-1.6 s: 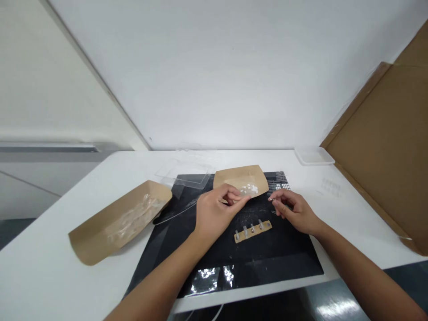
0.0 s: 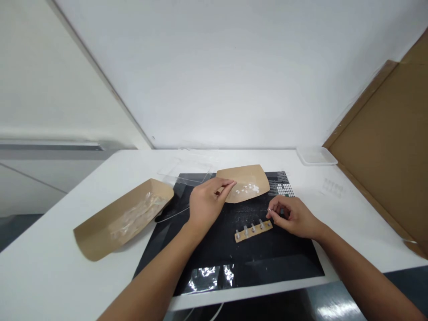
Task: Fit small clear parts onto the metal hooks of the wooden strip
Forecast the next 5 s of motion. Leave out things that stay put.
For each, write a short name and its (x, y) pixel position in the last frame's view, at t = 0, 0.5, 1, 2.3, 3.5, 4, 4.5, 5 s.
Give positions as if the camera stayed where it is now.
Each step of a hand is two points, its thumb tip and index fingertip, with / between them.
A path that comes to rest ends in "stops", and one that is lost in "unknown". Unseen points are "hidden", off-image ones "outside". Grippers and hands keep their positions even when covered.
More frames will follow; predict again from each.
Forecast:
left hand: (233, 182)/(234, 185) (234, 185)/(237, 183) (250, 204)/(251, 188) (260, 237)/(262, 214) (249, 199)/(251, 200) (240, 192)/(249, 185) (244, 192)/(246, 192) (246, 193)/(249, 192)
right hand: (271, 217)/(270, 215) (273, 210)/(274, 210) (271, 223)/(271, 223) (268, 227)/(265, 218) (277, 203)/(281, 203) (282, 194)/(277, 197) (293, 182)/(286, 170) (304, 179)/(286, 178)

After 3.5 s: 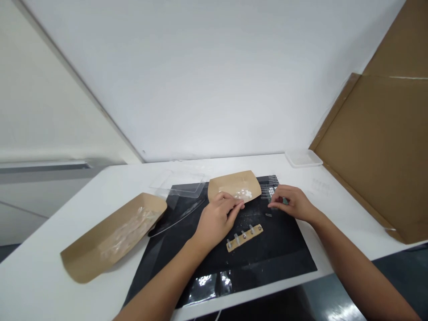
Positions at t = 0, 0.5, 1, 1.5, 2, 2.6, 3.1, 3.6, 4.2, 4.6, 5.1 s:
left hand: (242, 204)/(244, 205) (233, 198)/(242, 191) (237, 198)/(239, 197) (238, 198)/(242, 197) (238, 203)/(244, 193) (221, 202)/(240, 188) (224, 196)/(222, 170) (220, 194)/(222, 170) (226, 196)/(237, 177) (229, 205)/(243, 183) (229, 210)/(246, 201)
right hand: (269, 205)/(273, 206) (273, 197)/(269, 199) (283, 184)/(275, 173) (292, 180)/(277, 181) (284, 183)/(275, 181) (276, 192)/(275, 179) (278, 191)/(279, 176) (279, 192)/(280, 176) (279, 192)/(280, 175) (277, 194)/(280, 176) (273, 199)/(273, 201)

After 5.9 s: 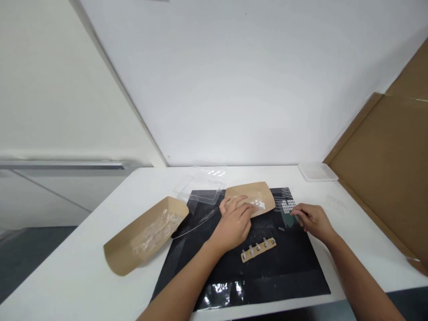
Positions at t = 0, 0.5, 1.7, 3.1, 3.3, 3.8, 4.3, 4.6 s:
small brown paper tray with white bits: (251, 198) (251, 198) (250, 198) (254, 194) (253, 196) (251, 202) (251, 207) (251, 207)
left hand: (247, 217)/(258, 211) (254, 217)/(258, 217) (251, 218)/(252, 218) (249, 215)/(259, 209) (249, 217)/(257, 211) (246, 217)/(262, 206) (245, 223)/(258, 198) (255, 224)/(257, 197)
right hand: (292, 209)/(291, 216) (302, 215)/(296, 215) (294, 217)/(291, 206) (292, 211)/(289, 198) (291, 209)/(285, 203) (302, 209)/(285, 204) (303, 207)/(297, 188) (300, 202)/(300, 188)

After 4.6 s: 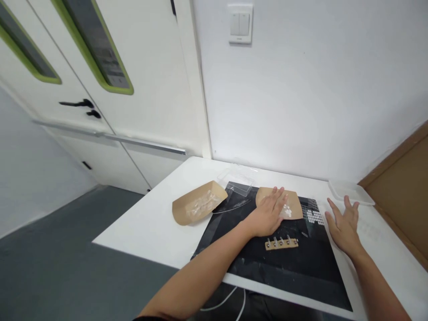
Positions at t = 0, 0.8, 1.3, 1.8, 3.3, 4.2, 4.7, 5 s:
clear sheet of white adhesive dots: (314, 217) (314, 217) (314, 217) (315, 217) (311, 257) (322, 279) (331, 268) (316, 245)
left hand: (281, 218)/(288, 194) (280, 211)/(290, 201) (272, 208)/(287, 192) (277, 209)/(287, 192) (278, 209)/(287, 194) (278, 210)/(288, 203) (278, 209)/(284, 208) (278, 207)/(285, 208)
right hand: (327, 214)/(328, 200) (327, 213)/(333, 203) (328, 215)/(340, 200) (322, 250)/(317, 229) (327, 313)/(318, 291) (345, 317)/(343, 315) (374, 283)/(367, 280) (350, 250)/(343, 247)

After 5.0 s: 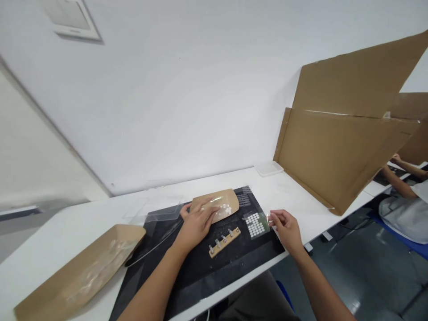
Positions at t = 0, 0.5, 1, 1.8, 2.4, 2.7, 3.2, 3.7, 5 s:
clear sheet of white adhesive dots: (255, 225) (256, 231) (257, 231) (257, 232) (249, 205) (223, 208) (222, 204) stops
left hand: (213, 212)/(220, 210) (219, 215)/(224, 211) (203, 210)/(216, 202) (202, 207)/(205, 209) (212, 211)/(217, 204) (200, 204)/(215, 207) (214, 211)/(213, 202) (214, 211)/(213, 208) (213, 211)/(215, 208)
right hand: (271, 213)/(271, 213) (269, 217)/(268, 218) (271, 219)/(270, 220) (270, 221)/(269, 221) (259, 206)/(257, 204) (227, 226)/(219, 229) (228, 228)/(225, 214) (228, 210)/(231, 198) (228, 206)/(232, 195)

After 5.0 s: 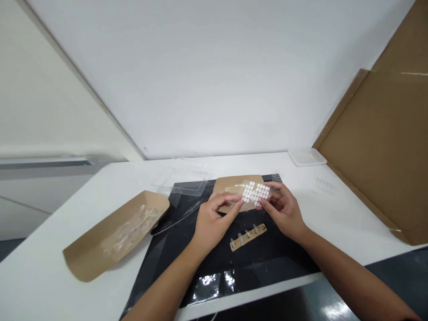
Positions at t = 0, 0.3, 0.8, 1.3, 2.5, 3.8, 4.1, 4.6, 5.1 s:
wooden strip with metal hooks: (248, 237) (248, 237) (248, 237) (248, 237) (248, 237) (248, 237) (248, 237) (254, 233) (257, 231)
clear sheet of white adhesive dots: (255, 193) (255, 193) (254, 193) (256, 191) (280, 185) stops
left hand: (242, 202)/(243, 198) (242, 201)/(242, 200) (241, 201)/(240, 202) (240, 198)/(239, 199) (257, 214)/(255, 214) (259, 215)/(255, 216) (255, 214)/(257, 211) (265, 231)/(264, 224) (264, 231)/(263, 226)
right hand: (261, 201)/(265, 186) (261, 201)/(268, 182) (260, 200)/(268, 182) (263, 196)/(271, 178) (259, 214)/(257, 211) (262, 215)/(261, 216) (265, 212)/(263, 212) (272, 224)/(271, 226) (269, 225)/(269, 226)

